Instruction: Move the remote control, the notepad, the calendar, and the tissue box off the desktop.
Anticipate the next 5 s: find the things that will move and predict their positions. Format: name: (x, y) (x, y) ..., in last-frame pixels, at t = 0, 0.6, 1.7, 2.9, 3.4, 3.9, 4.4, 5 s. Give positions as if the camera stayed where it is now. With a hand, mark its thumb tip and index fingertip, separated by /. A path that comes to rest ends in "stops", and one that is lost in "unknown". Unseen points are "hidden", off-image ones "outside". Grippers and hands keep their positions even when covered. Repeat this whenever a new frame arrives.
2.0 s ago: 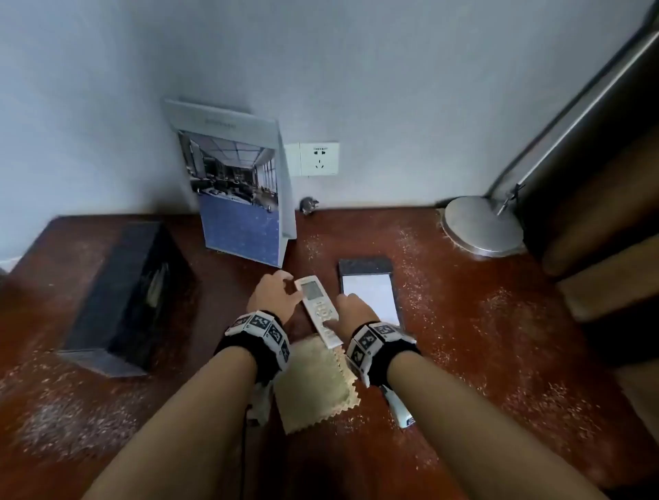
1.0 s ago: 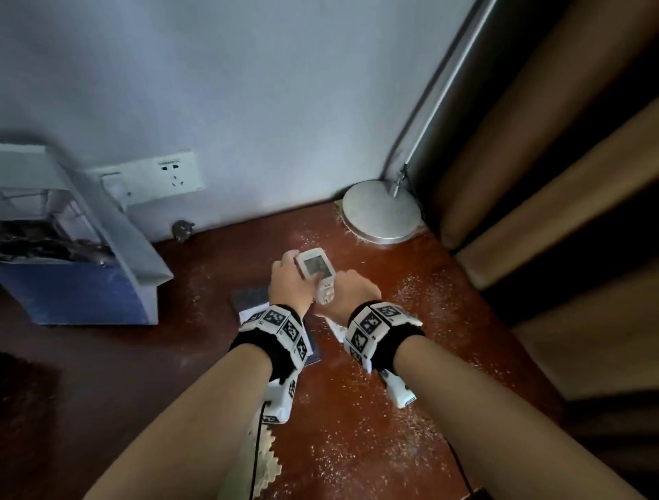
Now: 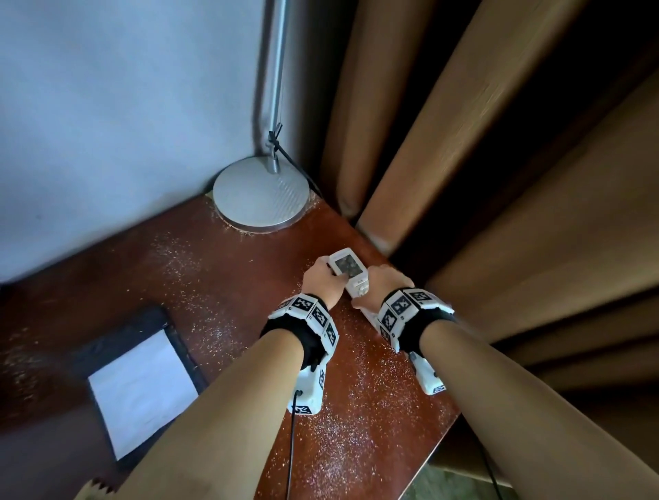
white remote control: (357, 285) (349, 297) stops
notepad in black holder: (141, 387) (141, 387) (230, 326) (266, 333) stops
blue standing desk calendar: outside outside outside outside outside outside (114, 229) (172, 202)
left hand: (348, 274)/(337, 264) (143, 301)/(124, 280) (224, 317)/(191, 312) outside unknown
right hand: (349, 304)/(367, 285) (205, 345)/(216, 292) (260, 329)/(281, 288) (59, 305)/(62, 222) outside outside (58, 207)/(90, 83) (162, 169)/(189, 62)

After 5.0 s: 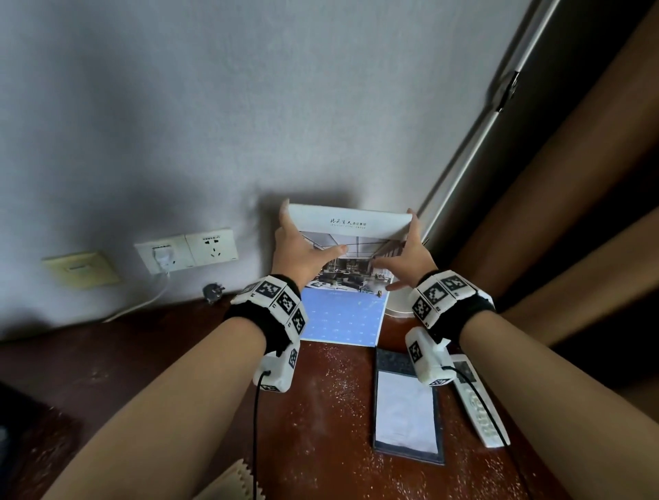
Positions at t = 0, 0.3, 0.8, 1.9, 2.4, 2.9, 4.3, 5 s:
black tissue box: (15, 428) (15, 428) (15, 428) outside (140, 381) outside outside outside
yellow cloth with zigzag edges: (232, 485) (232, 485) (232, 485) (232, 485) (232, 485) (232, 485) (232, 485) outside
left hand: (342, 249)/(286, 202) (342, 256)/(286, 202) (275, 267)/(230, 221) outside (98, 434)/(108, 365) outside/(416, 469) (403, 456)/(379, 420) outside
right hand: (374, 264)/(409, 209) (376, 266)/(408, 210) (360, 297)/(369, 303) outside (162, 403)/(153, 338) outside/(453, 456) (406, 451)/(413, 421) outside/(225, 456)

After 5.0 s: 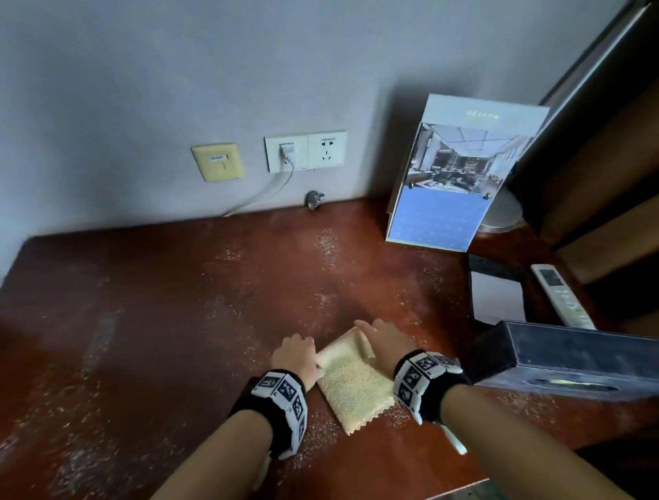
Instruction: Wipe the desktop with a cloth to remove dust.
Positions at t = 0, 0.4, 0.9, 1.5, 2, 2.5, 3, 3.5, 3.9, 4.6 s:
yellow cloth with zigzag edges: (352, 379) (317, 362) (221, 402) outside outside outside outside outside outside outside
left hand: (322, 361)/(310, 345) (290, 325)/(293, 313) (177, 361)/(179, 363) outside outside outside outside outside outside outside/(16, 390)
right hand: (367, 354)/(354, 316) (326, 344)/(334, 331) (231, 379)/(237, 333) (73, 481)/(54, 449) outside/(68, 434) outside/(70, 434) outside/(80, 417) (103, 488)/(106, 390) (104, 487)/(107, 390) (123, 470)/(125, 373)

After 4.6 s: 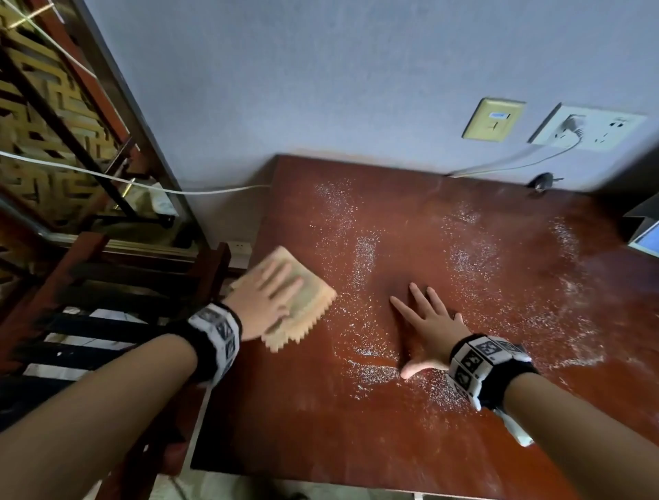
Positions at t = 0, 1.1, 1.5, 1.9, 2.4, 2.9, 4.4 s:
yellow cloth with zigzag edges: (286, 297) (321, 402) (299, 309) (343, 292) (313, 240) (311, 258) (355, 194)
left hand: (292, 314)/(299, 282) (304, 423)/(330, 385) (297, 317)/(286, 298) (351, 295)/(344, 245) (292, 289)/(275, 220) (293, 279)/(277, 223) (327, 206)/(327, 174)
right hand: (401, 381)/(391, 297) (401, 380)/(392, 297) (401, 379)/(392, 295) (361, 298)/(348, 289) (320, 258)/(305, 248) (319, 286)/(293, 267) (350, 206)/(335, 179)

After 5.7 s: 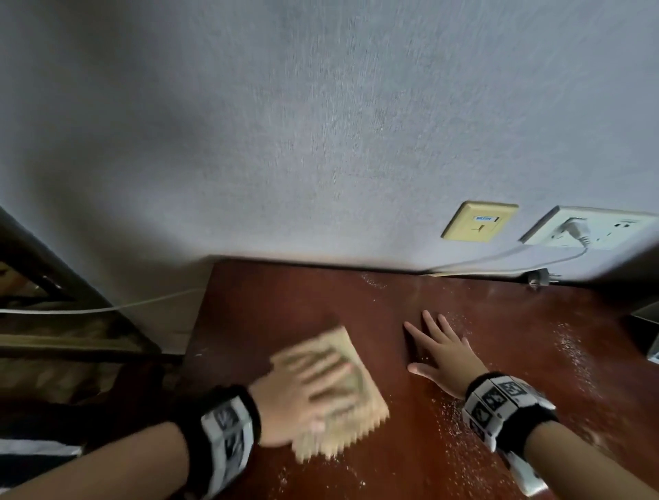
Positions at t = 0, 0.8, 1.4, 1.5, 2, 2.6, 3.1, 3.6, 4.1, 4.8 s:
yellow cloth with zigzag edges: (329, 392) (273, 457) outside outside outside outside (320, 468) outside outside outside
left hand: (315, 420)/(336, 386) (260, 497)/(293, 444) outside outside outside outside (347, 497)/(337, 437) outside outside outside
right hand: (405, 364)/(403, 318) (388, 440)/(383, 373) outside/(399, 442) outside/(400, 447) outside/(415, 491) outside outside outside outside outside

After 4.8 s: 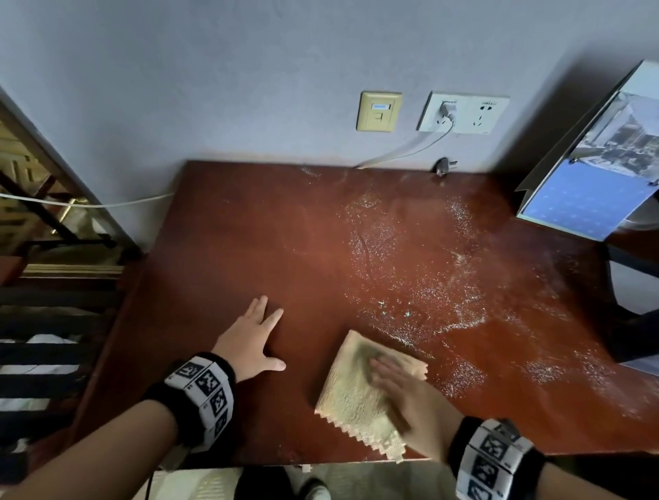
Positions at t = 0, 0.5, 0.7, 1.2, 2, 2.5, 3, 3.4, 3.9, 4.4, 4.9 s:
yellow cloth with zigzag edges: (369, 392) (377, 335) (337, 396) (306, 358) (312, 233) (293, 234) (284, 216) (309, 190) (348, 192) (380, 184) (406, 186)
left hand: (286, 359)/(283, 301) (275, 349)/(279, 283) (272, 344)/(280, 282) (270, 313)/(256, 255) (251, 261)/(247, 216) (262, 248)/(250, 202) (265, 248)/(250, 198) (265, 250)/(250, 199) (264, 251)/(250, 199) (301, 223)/(292, 185) (311, 224)/(303, 185)
right hand: (384, 414)/(368, 383) (366, 368)/(347, 322) (324, 434)/(308, 416) (323, 392)/(288, 378) (304, 249)/(305, 245) (288, 247)/(269, 237) (282, 228)/(261, 216) (301, 201)/(289, 191) (342, 206)/(327, 187) (371, 196)/(359, 174) (395, 190)/(396, 167)

